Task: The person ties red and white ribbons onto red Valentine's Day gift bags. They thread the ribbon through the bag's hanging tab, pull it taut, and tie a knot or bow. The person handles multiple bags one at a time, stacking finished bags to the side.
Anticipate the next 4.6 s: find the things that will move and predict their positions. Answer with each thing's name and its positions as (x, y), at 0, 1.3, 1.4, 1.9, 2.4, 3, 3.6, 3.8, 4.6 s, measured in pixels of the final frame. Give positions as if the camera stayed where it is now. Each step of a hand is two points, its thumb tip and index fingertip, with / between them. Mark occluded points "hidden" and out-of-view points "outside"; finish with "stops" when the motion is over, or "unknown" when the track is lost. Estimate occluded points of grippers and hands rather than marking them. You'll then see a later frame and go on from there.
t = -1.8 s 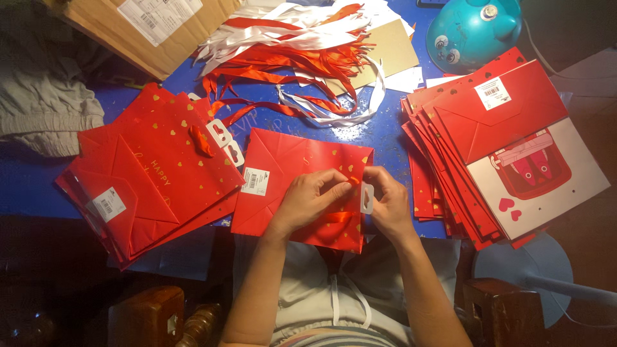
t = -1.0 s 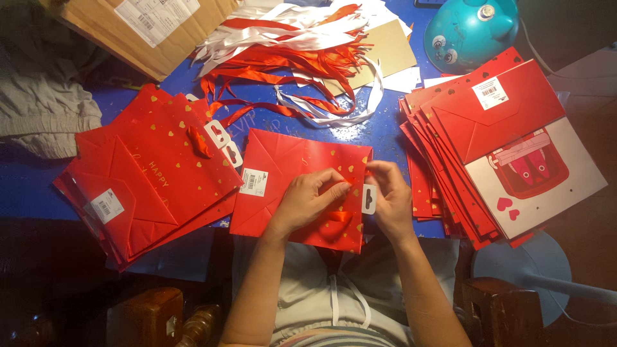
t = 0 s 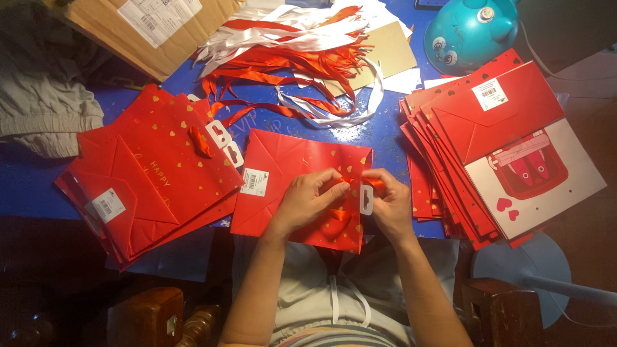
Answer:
red gift bag with gold hearts: (302, 191) (302, 191) (303, 191) (302, 191) (302, 191) (302, 191) (326, 200) (337, 208) (261, 200)
red ribbon handle: (345, 198) (364, 180) (364, 181) (358, 187) (358, 187) (388, 184) hidden hidden hidden
left hand: (345, 186)/(342, 188) (347, 197)/(336, 192) (348, 197)/(336, 191) (348, 196)/(339, 191) (351, 196)/(345, 182) (374, 225)/(354, 170) (368, 236)/(375, 201) (350, 240)/(359, 200) (333, 286)/(348, 278)
right hand: (359, 190)/(361, 176) (379, 173)/(376, 173) (375, 173)/(373, 171) (357, 186)/(361, 178) (357, 185)/(360, 177) (377, 176)/(375, 172) (359, 214)/(363, 201) (354, 235)/(354, 219) (361, 220)/(363, 184)

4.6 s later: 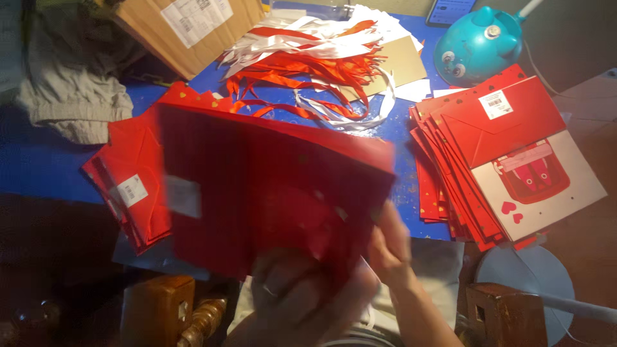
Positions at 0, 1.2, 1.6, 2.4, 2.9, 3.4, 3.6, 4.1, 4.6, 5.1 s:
red gift bag with gold hearts: (275, 193) (194, 180) (215, 191) (194, 163) stops
red satin ribbon: hidden (322, 139) (290, 159) (313, 163) (329, 166) (302, 159) (318, 165) (414, 239) (445, 259) (446, 260)
red satin ribbon: hidden hidden hidden (282, 81) (283, 86) (294, 124) (309, 136) (316, 129) stops
left hand: (342, 276)/(358, 267) (321, 139)/(315, 136) (345, 177)/(347, 166) (272, 168)/(273, 125) (343, 98)/(344, 95) (369, 184)/(372, 176) (362, 193)/(358, 176) (364, 172)/(370, 155) (452, 248)/(495, 193) (471, 210)/(468, 207)
right hand: (367, 222)/(370, 187) (345, 175)/(340, 164) (352, 173)/(348, 158) (355, 173)/(359, 154) (357, 171)/(359, 154) (374, 174)/(368, 160) (390, 186)/(381, 175) (498, 266)/(489, 241) (512, 253)/(501, 235) (502, 246)/(488, 227)

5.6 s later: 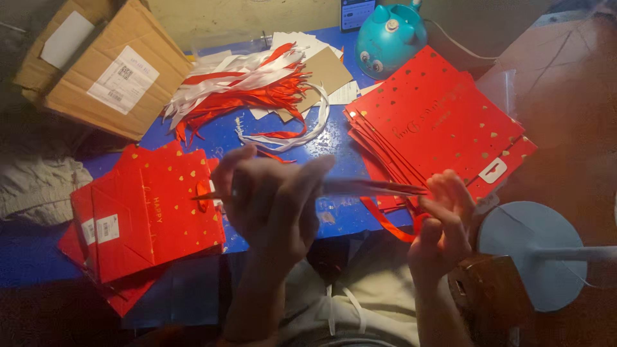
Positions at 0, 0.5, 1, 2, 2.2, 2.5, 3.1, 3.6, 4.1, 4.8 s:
white and red 'Packed with Love' gift bag: (323, 188) (289, 210) (288, 210) (287, 192) stops
red satin ribbon: (390, 227) hidden hidden (391, 223) (390, 223) (394, 225) (368, 203) (365, 138) stops
white satin ribbon: (297, 141) (297, 141) (297, 141) (297, 141) (297, 141) (297, 141) (297, 141) (292, 135) (277, 125) (330, 158)
left hand: (319, 180)/(322, 168) (345, 175)/(340, 152) (351, 229)/(332, 186) (323, 194)/(326, 196) (325, 196)/(326, 197) (329, 198)/(327, 198) (327, 206)/(324, 195) (333, 202)/(326, 186) stops
right hand: (436, 214)/(423, 196) (362, 195)/(356, 187) (351, 186)/(352, 173) (336, 200)/(335, 194) (336, 204)/(334, 200) (343, 213)/(332, 206) (377, 124)/(381, 125) (296, 133)/(294, 131) (276, 124)/(278, 119) (367, 171)/(355, 171)

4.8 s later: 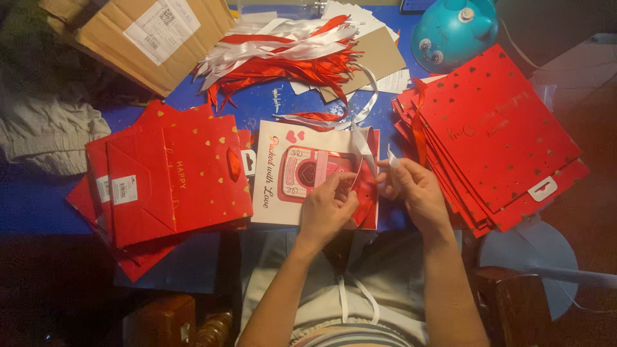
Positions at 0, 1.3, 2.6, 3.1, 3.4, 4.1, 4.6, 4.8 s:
white satin ribbon: (364, 149) (413, 195) (408, 187) (409, 185) (409, 188) (405, 186) (377, 197) (373, 195)
left hand: (356, 193)/(353, 177) (355, 195)/(353, 192) (336, 179)/(336, 179) (349, 191)/(353, 187) (339, 181)/(340, 181) (348, 199)/(345, 170) (346, 201)/(343, 181) (342, 196)/(338, 178)
right hand: (394, 169)/(381, 166) (369, 198)/(373, 194) (363, 194)/(359, 187) (362, 190)/(362, 186) (362, 189)/(361, 187) (359, 194)/(365, 191) (360, 203)/(366, 200) (363, 202)/(366, 201)

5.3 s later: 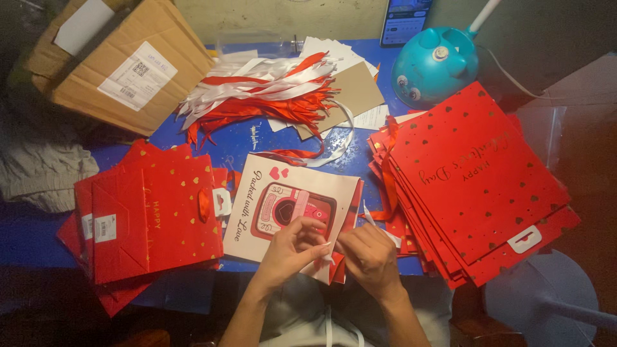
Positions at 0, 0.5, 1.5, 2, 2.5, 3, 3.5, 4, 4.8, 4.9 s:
white satin ribbon: (333, 251) (320, 252) (335, 254) (331, 242) (319, 248) (322, 250) (319, 245) (317, 243) (321, 242) (318, 237)
left hand: (325, 248)/(323, 228) (315, 243)/(319, 233) (329, 248)/(337, 232) (326, 234)/(327, 228) (323, 226)/(320, 228) (336, 244)/(335, 225) (333, 238)/(330, 220) (326, 224)/(324, 220) (333, 242)/(333, 233) (328, 241)/(329, 232)
right hand: (340, 243)/(342, 240) (331, 244)/(336, 239) (343, 242)/(346, 237) (354, 246)/(349, 240) (344, 241)/(346, 238) (351, 239)/(349, 235) stops

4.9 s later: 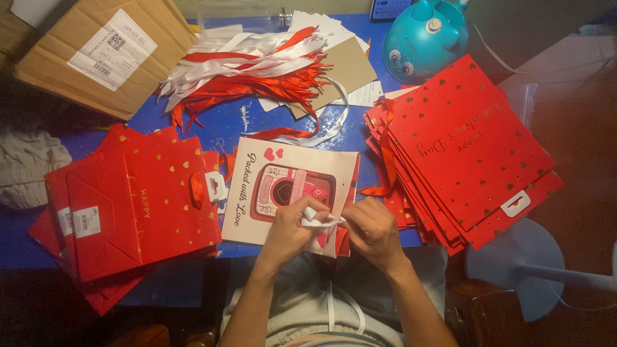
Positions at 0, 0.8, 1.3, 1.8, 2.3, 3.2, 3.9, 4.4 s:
white and red 'Packed with Love' gift bag: (290, 197) (288, 196) (291, 197) (292, 192) (297, 191) (292, 210) stops
white satin ribbon: (314, 219) (303, 211) (260, 236) (307, 226) (327, 221) (318, 244) (315, 248) (316, 248)
left hand: (324, 221)/(324, 213) (301, 204)/(300, 197) (181, 251)/(219, 247) (290, 203)/(292, 211) (337, 200)/(335, 195) (333, 195)/(328, 191) (334, 192)/(333, 187) (343, 191)/(330, 185)
right hand: (347, 219)/(343, 213) (343, 225)/(336, 208) (343, 214)/(339, 209) (344, 216)/(345, 198) (350, 191)/(359, 162) (345, 191)/(346, 170) (347, 192)/(342, 182) (347, 192)/(346, 184)

